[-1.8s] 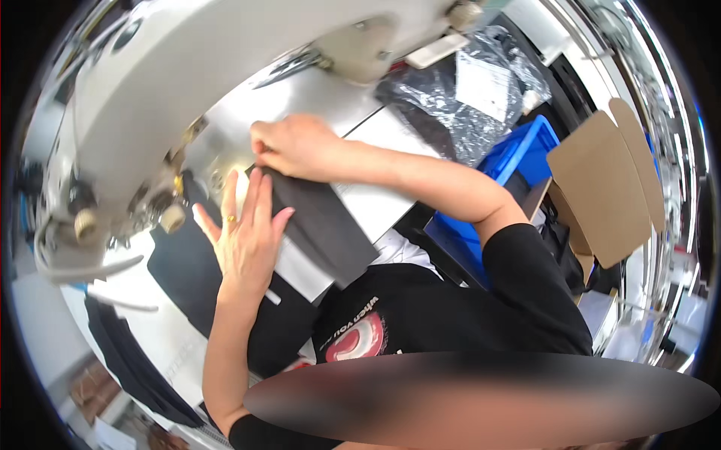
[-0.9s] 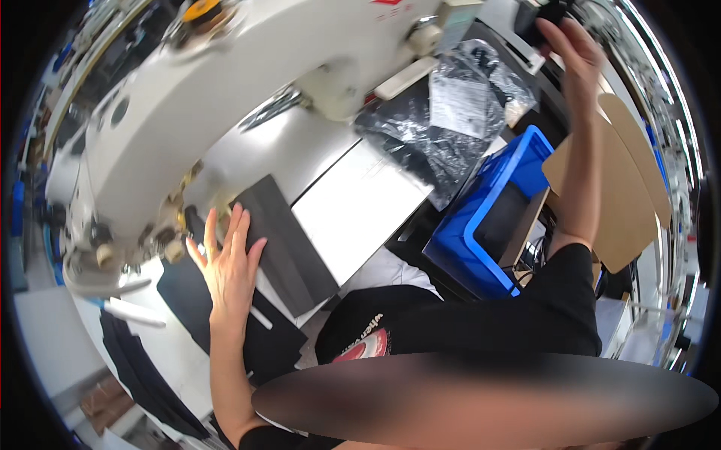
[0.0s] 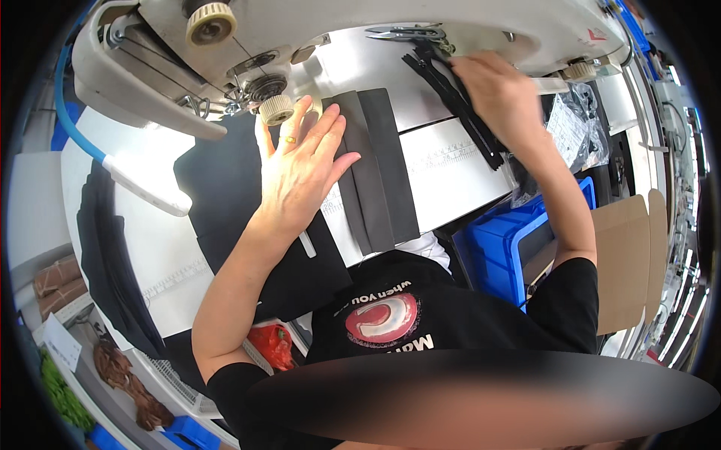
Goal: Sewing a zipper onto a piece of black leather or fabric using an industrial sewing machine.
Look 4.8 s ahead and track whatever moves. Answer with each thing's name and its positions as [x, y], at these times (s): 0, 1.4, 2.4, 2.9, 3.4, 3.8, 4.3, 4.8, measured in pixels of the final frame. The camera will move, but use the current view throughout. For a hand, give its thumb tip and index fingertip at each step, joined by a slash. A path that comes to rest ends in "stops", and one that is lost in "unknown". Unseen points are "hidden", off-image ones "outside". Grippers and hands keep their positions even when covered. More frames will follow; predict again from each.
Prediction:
black zipper: [451, 99] [375, 178] [362, 177] [361, 175] [372, 173] [373, 170] [373, 166] [369, 172]
dark gray fabric strip: [376, 171] [393, 183] [398, 182] [393, 168] [402, 161] [404, 157] [396, 145] [395, 148]
left hand: [351, 157]/[338, 124] [341, 160]/[355, 133] [332, 160]/[349, 131] [346, 133]/[345, 120] [345, 128]/[344, 115] [343, 129]/[344, 114] [370, 158]/[353, 121] [358, 158]/[345, 116]
right hand: [470, 73]/[459, 63] [373, 133]/[361, 107] [374, 135]/[359, 112] [410, 273]/[402, 264] [409, 239]/[407, 236] [415, 233]/[411, 233] [410, 230]/[406, 230] [401, 237]/[398, 235]

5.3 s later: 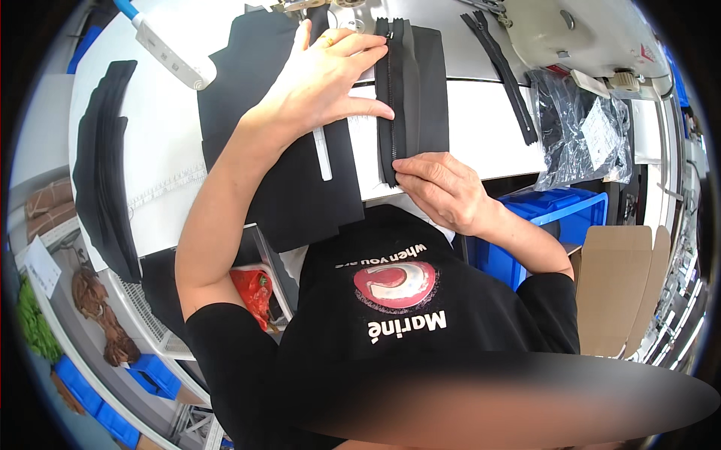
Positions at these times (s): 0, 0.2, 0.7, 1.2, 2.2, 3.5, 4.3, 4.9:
black zipper: [391, 101] [391, 103] [392, 106] [390, 107] [391, 102] [345, 126] stops
black fabric panel with slot: [287, 152] [287, 152] [287, 152] [287, 152] [288, 130] [291, 138] stops
dark gray fabric strip: [426, 96] [427, 93] [427, 138] [422, 138] [420, 136] [398, 166] stops
left hand: [381, 112]/[380, 48] [383, 111]/[377, 46] [382, 119]/[379, 53] [371, 162]/[371, 75] [333, 224]/[343, 204] [334, 237]/[350, 211] [332, 243]/[351, 209] [352, 265]/[345, 213]
right hand: [412, 189]/[406, 176] [412, 174]/[405, 154] [394, 86]/[396, 56] [397, 94]/[397, 57] [399, 86]/[400, 52] [356, 108]/[337, 71] [366, 107]/[349, 76] [355, 106]/[340, 71]

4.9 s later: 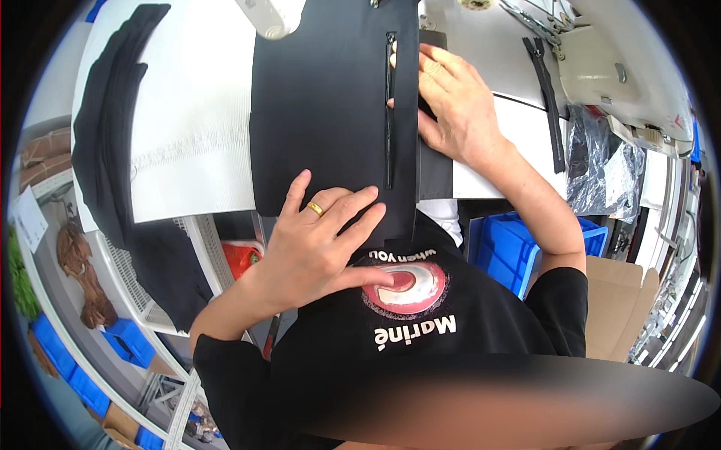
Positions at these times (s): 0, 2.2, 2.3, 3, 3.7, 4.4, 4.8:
black zipper: [389, 116] [389, 117] [389, 117] [390, 117] [385, 100] [387, 88] [388, 85]
black fabric panel with slot: [332, 118] [345, 129] [344, 129] [345, 130] [343, 117] [343, 107] [344, 108]
dark gray fabric strip: [435, 169] [433, 156] [433, 156] [434, 156] [432, 142] [434, 119] [433, 89]
left hand: [375, 261]/[380, 207] [378, 98]/[386, 58] [379, 98]/[386, 57] [380, 98]/[383, 56] [375, 84]/[378, 41] [378, 71]/[379, 29] [379, 67]/[378, 28]
right hand: [403, 99]/[399, 61] [404, 74]/[403, 43] [403, 72]/[402, 41] [404, 94]/[406, 51] [396, 75]/[387, 36] [423, 78]/[423, 31] [695, 160]/[695, 155]

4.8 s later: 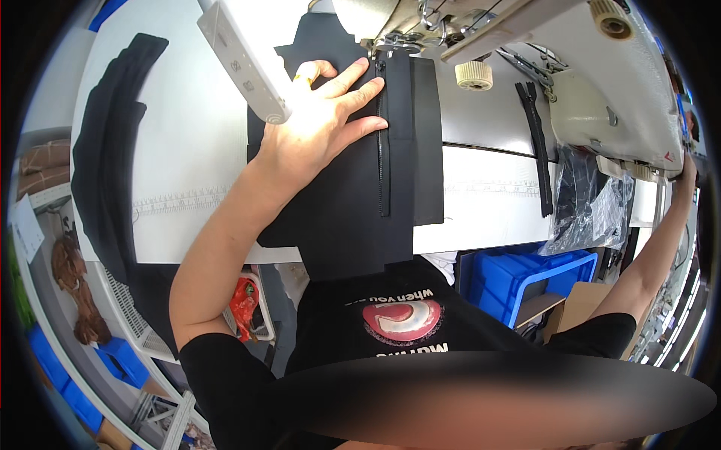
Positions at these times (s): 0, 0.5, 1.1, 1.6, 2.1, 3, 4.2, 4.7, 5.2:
black zipper: [383, 141] [383, 140] [384, 140] [385, 140] [384, 141] [384, 141] [384, 128] [385, 127] [383, 115]
black fabric panel with slot: [340, 163] [341, 159] [340, 160] [340, 160] [341, 158] [340, 161] [338, 147] [338, 147] [331, 131]
dark gray fabric strip: [427, 144] [428, 143] [429, 143] [430, 142] [429, 141] [430, 172] [429, 161] [429, 156] [430, 127]
left hand: [375, 121]/[374, 81] [378, 126]/[373, 83] [377, 126]/[375, 80] [379, 124]/[374, 83] [378, 123]/[376, 82] [377, 127]/[374, 82] [369, 111]/[369, 83] [367, 109]/[369, 83] [370, 267]/[371, 201]
right hand: [685, 179]/[685, 173] [685, 158]/[679, 151] [686, 152]/[678, 145] [686, 151]/[679, 145] [692, 184]/[690, 166] [397, 102]/[390, 79] [413, 85]/[395, 61] [411, 88]/[405, 74] [418, 226]/[404, 211]

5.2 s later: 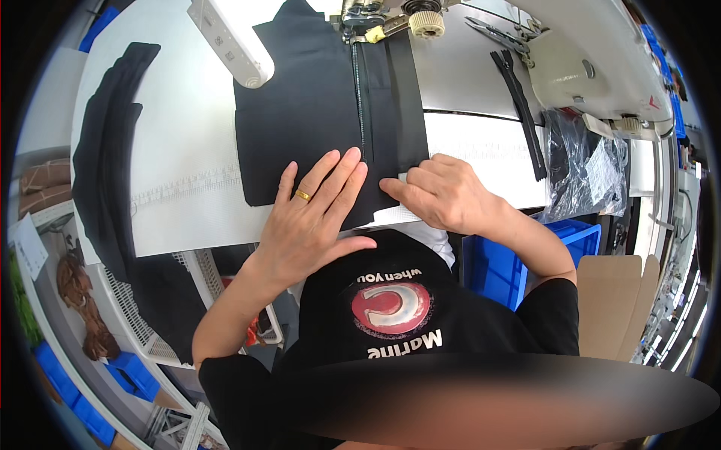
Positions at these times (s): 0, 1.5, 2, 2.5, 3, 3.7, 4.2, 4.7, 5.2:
black zipper: [362, 92] [280, 107] [276, 110] [275, 111] [282, 111] [286, 107] [292, 111] [329, 101] [349, 99]
black fabric panel with slot: [313, 112] [277, 121] [267, 126] [263, 128] [268, 125] [269, 121] [276, 127] [300, 125] [314, 123]
dark gray fabric strip: [408, 99] [334, 143] [332, 147] [331, 149] [337, 148] [343, 127] [349, 143] [384, 110] [397, 123]
metal tweezers: [493, 33] [381, 46] [362, 36] [353, 33] [360, 33] [403, 40] [365, 39] [420, 27] [473, 22]
left hand: [363, 244]/[357, 175] [289, 29]/[283, 19] [256, 33]/[256, 28] [249, 34]/[254, 26] [243, 33]/[247, 24] [243, 27]/[246, 18] [254, 27]/[256, 17] [317, 70]/[308, 34] [325, 90]/[317, 55]
right hand: [408, 199]/[391, 183] [377, 61]/[389, 62] [359, 40]/[357, 49] [350, 47]/[363, 49] [351, 43]/[362, 60] [396, 45]/[405, 52] [355, 48]/[367, 44] [452, 41]/[449, 27] [402, 66]/[379, 49]

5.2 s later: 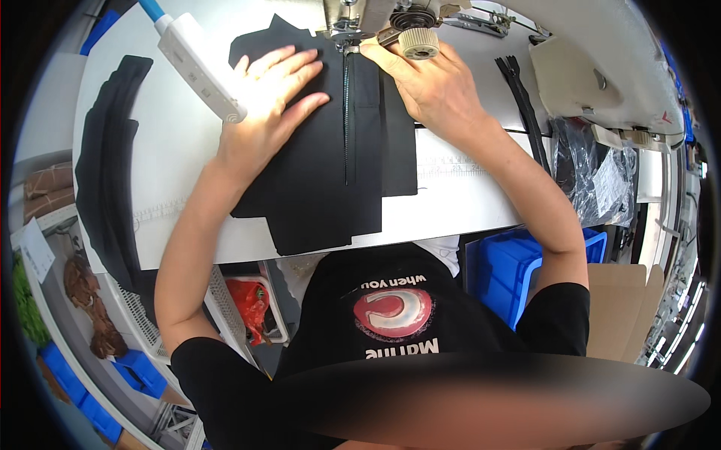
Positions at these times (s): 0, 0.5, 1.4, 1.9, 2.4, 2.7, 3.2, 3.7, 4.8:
black zipper: [348, 110] [359, 106] [353, 174] [370, 138] [359, 128] [365, 158] [359, 112] stops
black fabric panel with slot: [312, 137] [313, 135] [322, 136] [329, 99] [332, 92] [303, 102] [309, 133] stops
dark gray fabric strip: [398, 137] [397, 72] [391, 161] [381, 138] [391, 124] [406, 154] [407, 119] [407, 119] [405, 102]
left hand: [322, 102]/[313, 66] [249, 76]/[235, 78] [290, 160]/[315, 124] [300, 109]/[324, 72] [312, 109]/[323, 76] [300, 186]/[332, 146] [345, 219]/[352, 194] [354, 220]/[357, 195] [382, 253]/[363, 194]
right hand: [403, 75]/[378, 58] [382, 152]/[368, 130] [410, 207]/[389, 188] [407, 175]/[395, 168] [385, 194]/[374, 188] [385, 209]/[373, 195] [374, 241]/[370, 223] [374, 243]/[371, 224] [402, 196]/[377, 175]

